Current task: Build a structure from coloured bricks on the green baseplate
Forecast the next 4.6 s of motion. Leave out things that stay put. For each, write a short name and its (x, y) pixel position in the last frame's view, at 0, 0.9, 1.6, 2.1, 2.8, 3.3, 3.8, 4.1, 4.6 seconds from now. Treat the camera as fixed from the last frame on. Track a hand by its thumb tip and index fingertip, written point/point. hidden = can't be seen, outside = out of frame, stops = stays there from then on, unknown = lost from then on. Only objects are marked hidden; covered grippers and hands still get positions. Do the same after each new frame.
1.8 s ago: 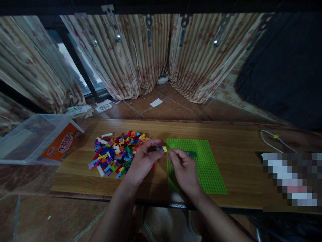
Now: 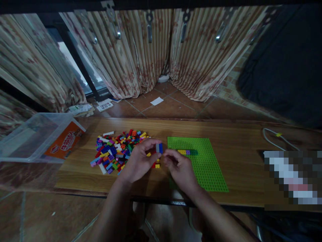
blue brick: (161, 148) (172, 154) (180, 153) (187, 157) (181, 158) stops
small grey brick: (157, 148) hidden (170, 158) hidden hidden hidden hidden hidden hidden
left hand: (163, 154)/(164, 144) (173, 152)/(172, 155) (172, 156)/(168, 152) (155, 159)/(155, 159) (164, 156)/(169, 152) (176, 159)/(180, 147) stops
right hand: (165, 158)/(162, 153) (170, 159)/(168, 153) (178, 155)/(178, 150) (183, 158)/(184, 155) (185, 161)/(183, 156) (184, 162)/(181, 158) (184, 161)/(180, 157) stops

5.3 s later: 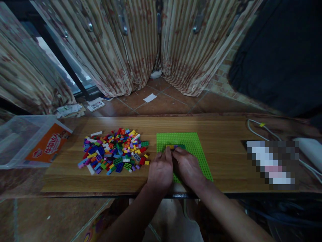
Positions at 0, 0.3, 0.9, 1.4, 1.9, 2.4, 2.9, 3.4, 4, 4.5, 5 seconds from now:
left hand: (165, 162)/(169, 149) (161, 163)/(167, 148) (165, 152)/(164, 141) (170, 154)/(168, 144) (169, 154)/(169, 146) (155, 139)/(155, 135) (125, 131)/(129, 132) (107, 131)/(114, 132) (103, 133)/(107, 134) (105, 134)/(108, 134) (105, 135)/(108, 134)
right hand: (174, 157)/(169, 159) (172, 157)/(166, 156) (191, 143)/(188, 141) (190, 145)/(186, 143) (191, 146)/(187, 143) (186, 146)/(183, 145) (155, 166)/(151, 168) (142, 166)/(138, 167) (137, 169)/(134, 168) stops

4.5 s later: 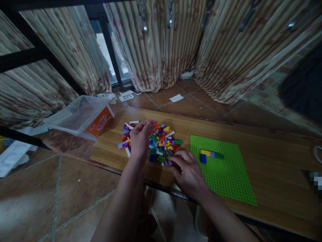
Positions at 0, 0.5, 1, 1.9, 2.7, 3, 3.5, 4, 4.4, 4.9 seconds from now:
small purple brick: (166, 163) (166, 163) (166, 163) (168, 162) (171, 163) (202, 163) stops
left hand: (152, 123)/(153, 123) (152, 123)/(153, 123) (150, 123)/(151, 123) (153, 123)/(153, 124) (159, 124)/(159, 124) (192, 148)/(196, 149) (197, 162)/(205, 161) (199, 162)/(203, 165) stops
right hand: (172, 165)/(168, 160) (170, 163)/(166, 160) (165, 165)/(166, 162) (168, 163)/(166, 163) (173, 164)/(169, 163) (203, 165)/(200, 163) (206, 167)/(202, 165) (207, 167)/(203, 166) (208, 167)/(204, 165) (211, 167)/(206, 165)

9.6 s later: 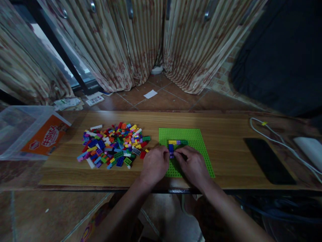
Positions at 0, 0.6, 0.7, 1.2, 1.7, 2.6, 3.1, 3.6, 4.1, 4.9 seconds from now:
small purple brick: (172, 155) (172, 156) (171, 156) (171, 155) (171, 155) (167, 169) (178, 155) (172, 156) stops
left hand: (167, 153)/(169, 156) (167, 152)/(169, 156) (167, 152)/(170, 155) (167, 151)/(169, 155) (166, 151)/(169, 156) (163, 149)/(167, 154) (162, 148)/(166, 153) (165, 154)/(170, 157) stops
right hand: (175, 153)/(173, 156) (175, 152)/(173, 155) (175, 152)/(173, 155) (175, 152)/(173, 156) (176, 152)/(173, 156) (169, 167)/(166, 170) (180, 156)/(178, 158) (174, 156)/(172, 157) stops

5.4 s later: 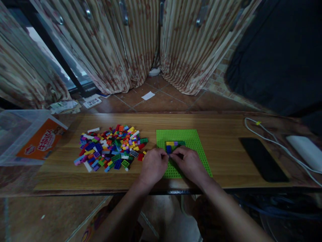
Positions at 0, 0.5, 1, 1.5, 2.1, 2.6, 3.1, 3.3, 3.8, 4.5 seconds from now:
dark green brick: (144, 141) (144, 141) (144, 141) (144, 141) (144, 141) (144, 141) (144, 141) (144, 141) (143, 142) (177, 149)
left hand: (165, 156)/(169, 158) (165, 156)/(169, 159) (162, 152)/(164, 160) (146, 136)/(149, 142) (143, 137)/(147, 142) (132, 134)/(136, 137) (109, 129)/(113, 134) (107, 129)/(112, 133) (112, 131)/(114, 134) (156, 149)/(159, 152)
right hand: (171, 155)/(171, 158) (171, 154)/(170, 158) (179, 145)/(178, 151) (167, 155)/(167, 143) (169, 156)/(167, 149) (169, 155)/(166, 150) (155, 163)/(150, 156) (150, 160)/(145, 154) (146, 144)/(138, 140) (180, 153)/(175, 149)

